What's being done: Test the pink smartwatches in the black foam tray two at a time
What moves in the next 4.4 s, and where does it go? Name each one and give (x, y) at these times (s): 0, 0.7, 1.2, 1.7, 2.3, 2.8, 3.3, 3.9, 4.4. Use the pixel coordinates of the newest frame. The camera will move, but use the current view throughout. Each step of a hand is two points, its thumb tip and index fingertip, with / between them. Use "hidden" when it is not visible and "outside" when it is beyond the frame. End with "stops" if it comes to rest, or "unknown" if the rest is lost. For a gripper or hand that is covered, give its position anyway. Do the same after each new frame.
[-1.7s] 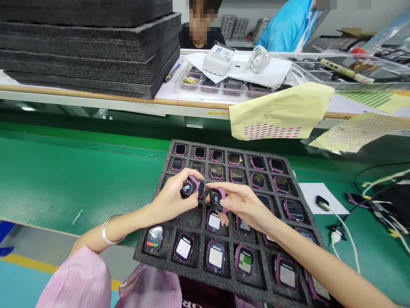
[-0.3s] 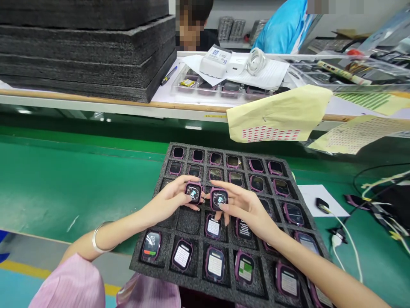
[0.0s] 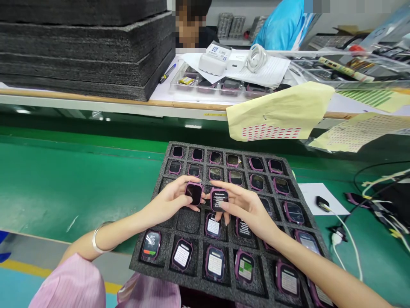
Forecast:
pink smartwatch: (193, 193) (183, 184) (182, 187) (185, 192) (188, 198) (190, 201) (190, 204) (190, 202) (189, 199)
pink smartwatch: (220, 199) (189, 219) stops
pink smartwatch: hidden hidden hidden (207, 187) (217, 194) (217, 205) (218, 207) (220, 206) (220, 204)
left hand: (195, 199)/(202, 181) (190, 191)/(192, 169) (192, 193)/(194, 173) (192, 197)/(195, 173) (198, 203)/(202, 179) (199, 206)/(204, 193) (201, 210)/(205, 198) (200, 208)/(204, 195) (197, 203)/(202, 190)
right hand: (218, 203)/(211, 181) (191, 210)/(188, 194) (194, 194)/(195, 190) (199, 193)/(202, 190) (220, 197)/(210, 181) (223, 207)/(209, 190) (225, 208)/(209, 192) (225, 207)/(211, 191) (226, 204)/(212, 187)

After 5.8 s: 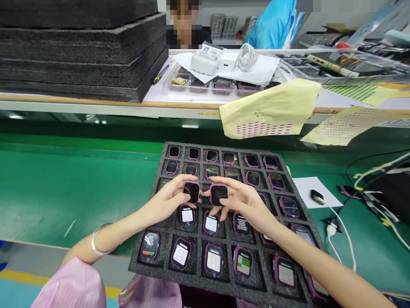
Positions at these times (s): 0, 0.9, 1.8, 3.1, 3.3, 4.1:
pink smartwatch: (219, 194) (217, 203) (218, 206) (221, 205) (221, 206) (222, 197)
left hand: (191, 195)/(200, 179) (194, 205)/(199, 190) (195, 205)/(200, 188) (193, 203)/(199, 189) (191, 203)/(198, 191) (193, 198)/(199, 177)
right hand: (220, 197)/(211, 176) (222, 205)/(206, 186) (221, 209)/(206, 189) (225, 208)/(209, 189) (225, 207)/(209, 188) (223, 201)/(213, 181)

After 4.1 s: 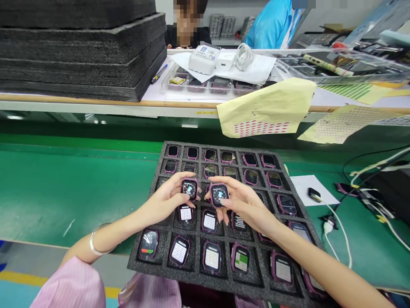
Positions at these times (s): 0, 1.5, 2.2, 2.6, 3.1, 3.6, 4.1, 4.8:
pink smartwatch: (189, 189) (189, 196) (180, 185) (184, 190) (187, 196) (187, 202) (188, 209) (185, 204)
pink smartwatch: (219, 194) (212, 195) hidden hidden hidden hidden (188, 187) hidden
pink smartwatch: hidden hidden hidden (217, 195) (214, 196) (219, 205) (221, 210) (224, 208)
left hand: (191, 195)/(197, 175) (195, 192)/(197, 183) (188, 187)/(189, 170) (194, 197)/(196, 178) (197, 204)/(198, 187) (196, 210)/(198, 201) (196, 215)/(199, 208) (194, 211)/(196, 202)
right hand: (221, 198)/(211, 179) (212, 201)/(205, 178) (204, 192)/(205, 191) (211, 189)/(212, 192) (215, 196)/(206, 181) (224, 206)/(208, 189) (227, 212)/(208, 192) (230, 209)/(210, 191)

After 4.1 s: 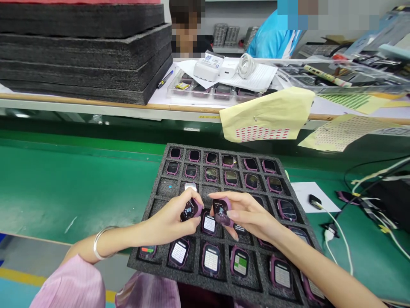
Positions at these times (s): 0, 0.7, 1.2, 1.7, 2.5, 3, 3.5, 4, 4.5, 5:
pink smartwatch: (190, 210) (187, 204) (186, 202) (185, 196) (198, 199) (197, 199) (192, 196) (201, 202) (203, 203) (215, 204)
pink smartwatch: (222, 211) (225, 209) (231, 210) (225, 209) (223, 204) (223, 206) (215, 198) stops
left hand: (197, 216)/(201, 208) (195, 211)/(197, 202) (194, 209)/(196, 198) (194, 202)/(195, 190) (199, 202)/(207, 186) (201, 204)/(205, 189) (200, 202)/(200, 186) (207, 207)/(207, 190) (211, 208)/(210, 191) (225, 214)/(225, 192)
right hand: (228, 213)/(209, 194) (230, 210)/(211, 193) (239, 214)/(217, 192) (231, 208)/(213, 190) (224, 206)/(215, 186) (220, 210)/(213, 191) (221, 207)/(214, 183) (240, 227)/(240, 197) (249, 232)/(240, 223) (232, 200)/(233, 196)

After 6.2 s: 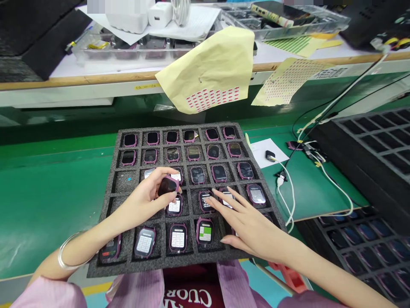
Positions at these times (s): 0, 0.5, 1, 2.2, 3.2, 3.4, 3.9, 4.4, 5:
pink smartwatch: (168, 187) (167, 187) (166, 189) (149, 178) hidden hidden hidden (104, 165) (80, 166)
left hand: (177, 192)/(178, 174) (176, 193)/(179, 174) (175, 197)/(178, 175) (159, 184)/(158, 171) (83, 173)/(79, 161) unknown
right hand: (218, 233)/(207, 200) (220, 230)/(209, 197) (218, 238)/(205, 203) (217, 232)/(209, 198) (211, 240)/(201, 202) (223, 236)/(219, 198) (210, 243)/(201, 204) (225, 228)/(218, 195) (233, 219)/(222, 194)

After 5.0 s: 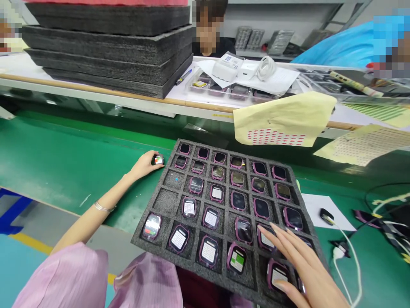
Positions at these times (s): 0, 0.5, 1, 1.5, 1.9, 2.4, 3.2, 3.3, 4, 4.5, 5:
pink smartwatch: (158, 159) (211, 188) (225, 195) (228, 197) (238, 201) (245, 187) (232, 187) (232, 190) (214, 181) (212, 174) (212, 174)
left hand: (164, 164)/(161, 157) (212, 202)/(220, 176) (222, 214)/(231, 186) (223, 212)/(232, 187) (221, 212)/(227, 194) (215, 204)/(220, 185) (211, 205)/(217, 186) (210, 205)/(216, 186) (201, 198)/(205, 177) (200, 194)/(204, 174) (201, 193)/(204, 175)
right hand: (277, 267)/(271, 233) (231, 189)/(219, 168) (230, 197)/(218, 178) (232, 194)/(218, 179) (241, 195)/(227, 183) (254, 294)/(245, 242) (266, 263)/(273, 232) (259, 251)/(266, 224) (240, 234)/(242, 209) (239, 230)/(246, 210) (240, 230)/(246, 209)

